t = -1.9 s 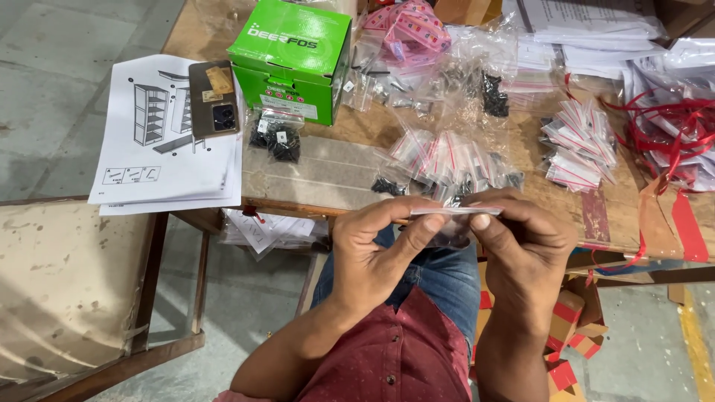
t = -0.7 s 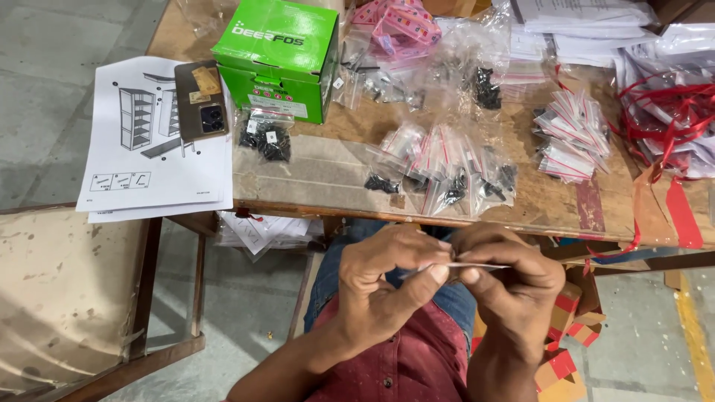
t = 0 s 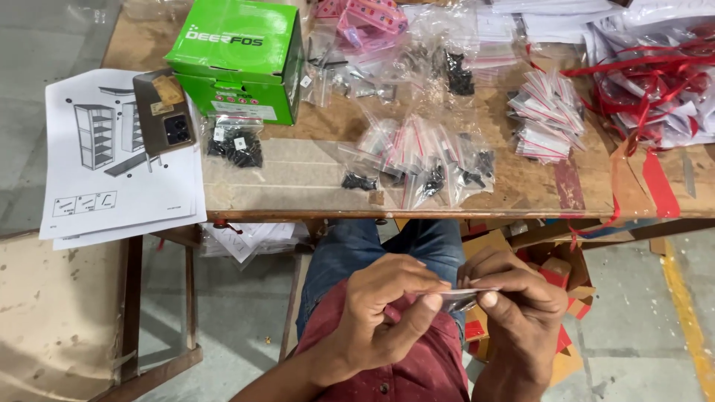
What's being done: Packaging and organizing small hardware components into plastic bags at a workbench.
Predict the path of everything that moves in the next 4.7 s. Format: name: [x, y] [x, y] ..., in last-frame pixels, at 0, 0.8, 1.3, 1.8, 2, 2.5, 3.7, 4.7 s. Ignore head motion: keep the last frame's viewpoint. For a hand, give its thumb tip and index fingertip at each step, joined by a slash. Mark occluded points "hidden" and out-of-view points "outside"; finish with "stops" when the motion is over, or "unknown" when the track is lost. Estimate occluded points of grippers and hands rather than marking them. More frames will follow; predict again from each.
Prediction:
small zip bag of black screws: [460, 298] [454, 287] [447, 276] [451, 269] [498, 209] [486, 170] [471, 175] hidden
left hand: [439, 299]/[441, 293] [446, 287]/[444, 281] [427, 273]/[425, 266] [435, 277]/[436, 263] [429, 264]/[429, 254] [433, 261]/[435, 248] [453, 154]/[464, 142] [331, 153]/[328, 147]
right hand: [483, 299]/[477, 291] [460, 286]/[463, 280] [467, 278]/[472, 273] [459, 269]/[467, 264] [511, 209]/[519, 207] [486, 174]/[492, 165] [483, 184]/[483, 172] [383, 41]/[366, 37]

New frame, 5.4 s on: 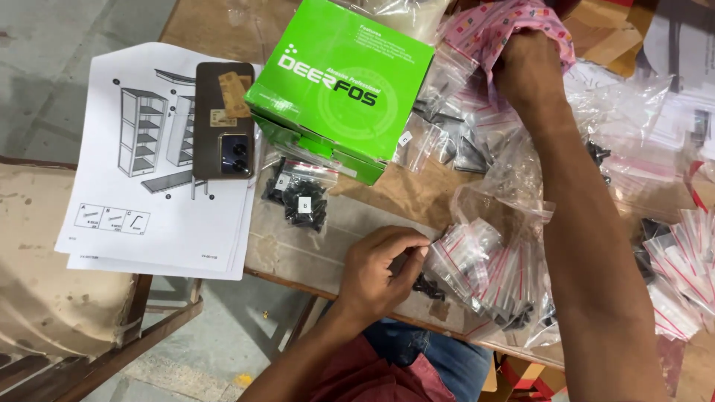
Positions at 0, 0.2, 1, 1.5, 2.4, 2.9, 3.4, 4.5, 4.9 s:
small clear zip bag with red stripe: hidden hidden [534, 183] [494, 332] [456, 311] [459, 319] [449, 322] [465, 350] [443, 325]
pink patterned plastic bag: [508, 39] [510, 40] [514, 92] stops
left hand: [423, 250]/[424, 239] [424, 251]/[425, 239] [428, 266]/[414, 218] [478, 326]/[488, 259] [476, 338]/[458, 332] [483, 364]/[469, 329] [464, 341]/[465, 332] [465, 362]/[486, 322] [448, 308]/[451, 297]
right hand: [505, 59]/[501, 53] [508, 53]/[504, 51] [589, 178]/[600, 180] [509, 366]/[511, 326] [480, 338]/[484, 329] [462, 352]/[471, 343] [464, 350]/[476, 338] [474, 344]/[475, 329] [532, 297]/[529, 266]

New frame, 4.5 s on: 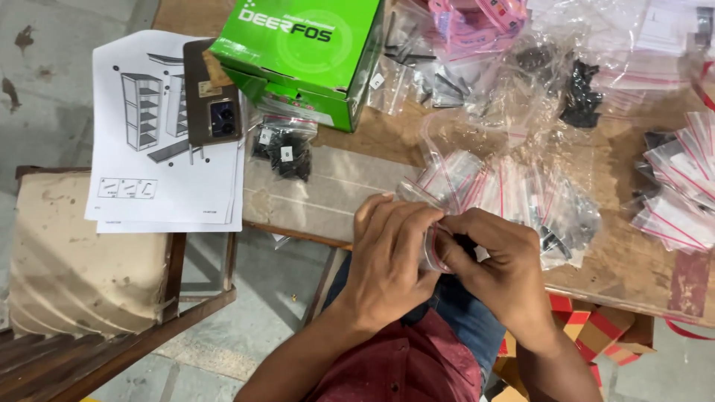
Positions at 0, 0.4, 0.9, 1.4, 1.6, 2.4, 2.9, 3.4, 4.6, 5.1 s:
small clear zip bag with red stripe: [431, 246] [410, 227] [386, 195] [386, 194] [388, 193] [396, 194] [397, 192] [398, 198] [401, 184] [402, 184]
large clear plastic bag of black screws: [544, 95] [544, 95] [580, 82] [610, 88] [617, 92] [647, 111] [642, 120] [610, 116] [520, 89] [520, 89]
handful of black screws: hidden hidden hidden hidden hidden [604, 83] [625, 83] [603, 120] [425, 175] [431, 180]
left hand: [437, 261]/[439, 207] [418, 214]/[412, 197] [400, 181]/[383, 169] [398, 180]/[384, 166] [399, 183]/[385, 167] [404, 191]/[392, 169] [408, 187]/[397, 167] [411, 188]/[399, 172] [411, 181]/[395, 161] [413, 179]/[397, 157]
right hand: [442, 242]/[442, 228] [488, 185]/[482, 155] [559, 130]/[570, 103] [555, 89]/[574, 48] [567, 83]/[581, 49] [604, 64]/[607, 63] [638, 59]/[639, 72] [628, 88]/[608, 97] [412, 145]/[400, 171] [415, 167]/[411, 185]

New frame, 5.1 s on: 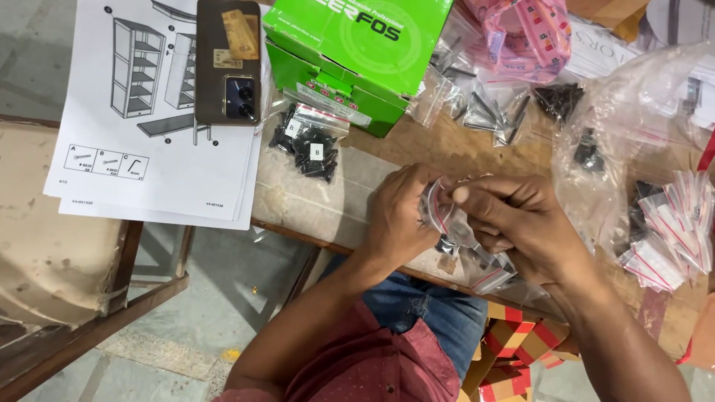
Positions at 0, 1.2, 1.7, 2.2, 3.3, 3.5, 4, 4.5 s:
small clear zip bag with red stripe: [439, 207] [387, 168] [425, 198] [417, 193] [420, 197] stops
handful of black screws: [483, 212] [503, 210] [495, 187] [483, 167] [486, 186] [485, 197] [481, 191] [481, 177]
left hand: [449, 202]/[440, 179] [406, 151]/[412, 155] [457, 210]/[438, 189] [451, 206]/[435, 184] [453, 206]/[433, 189] [453, 207]/[431, 187] [450, 207]/[441, 173] [453, 206]/[445, 175]
right hand: [468, 196]/[457, 212] [490, 161]/[470, 179] [458, 184]/[450, 188] [486, 142]/[450, 145] [470, 155]/[451, 164] [466, 168]/[444, 183] [463, 159]/[431, 162] [480, 142]/[448, 146]

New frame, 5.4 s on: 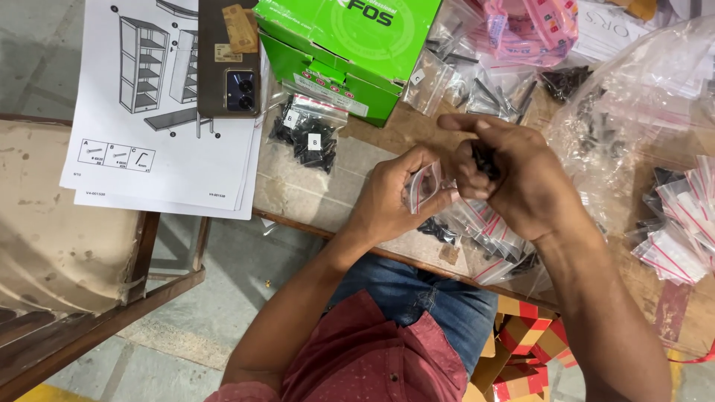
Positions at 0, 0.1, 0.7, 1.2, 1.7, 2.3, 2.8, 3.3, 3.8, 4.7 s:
handful of black screws: [485, 160] [481, 159] [467, 166] [472, 171] [473, 171] [465, 181] [460, 185] [460, 191] [459, 196] [470, 163]
left hand: [453, 197]/[441, 167] [453, 197]/[438, 171] [455, 195]/[437, 171] [452, 199]/[441, 168] [451, 197]/[442, 162] [450, 200]/[439, 165] [454, 199]/[432, 174] [454, 199]/[426, 179] [454, 200]/[434, 176] [452, 199]/[441, 159]
right hand: [484, 126]/[444, 123] [483, 140]/[446, 121] [477, 148]/[470, 168] [443, 168]/[421, 165] [469, 152]/[443, 121] [463, 161]/[426, 143] [452, 164]/[415, 136] [454, 166]/[417, 134] [451, 174]/[418, 143] [467, 149]/[445, 117]

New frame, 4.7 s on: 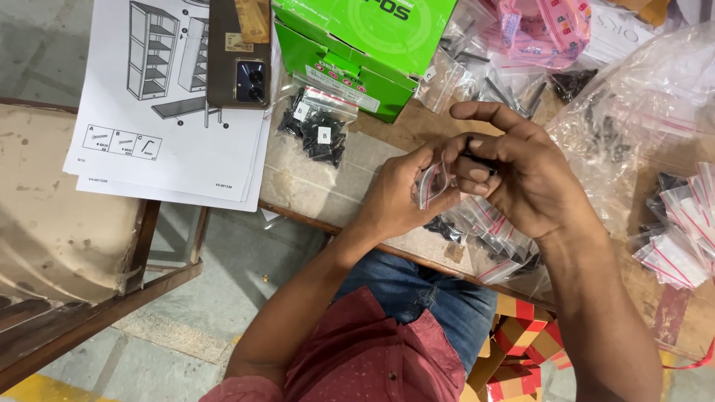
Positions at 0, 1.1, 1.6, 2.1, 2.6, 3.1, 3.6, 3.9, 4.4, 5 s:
small clear zip bag with red stripe: [431, 184] [402, 161] [474, 164] [570, 199] [690, 279] outside outside outside outside outside
handful of black screws: [481, 160] [517, 139] [531, 220] [613, 254] hidden hidden hidden hidden hidden hidden
left hand: [460, 196]/[450, 156] [431, 157]/[437, 153] [453, 103]/[534, 103] [593, 270]/[612, 218] [696, 348]/outside outside outside outside outside outside
right hand: [479, 146]/[457, 113] [519, 99]/[492, 114] [482, 214]/[471, 199] [570, 237]/[570, 222] [687, 298]/[659, 293] outside/[710, 346] outside outside outside/[696, 366] outside

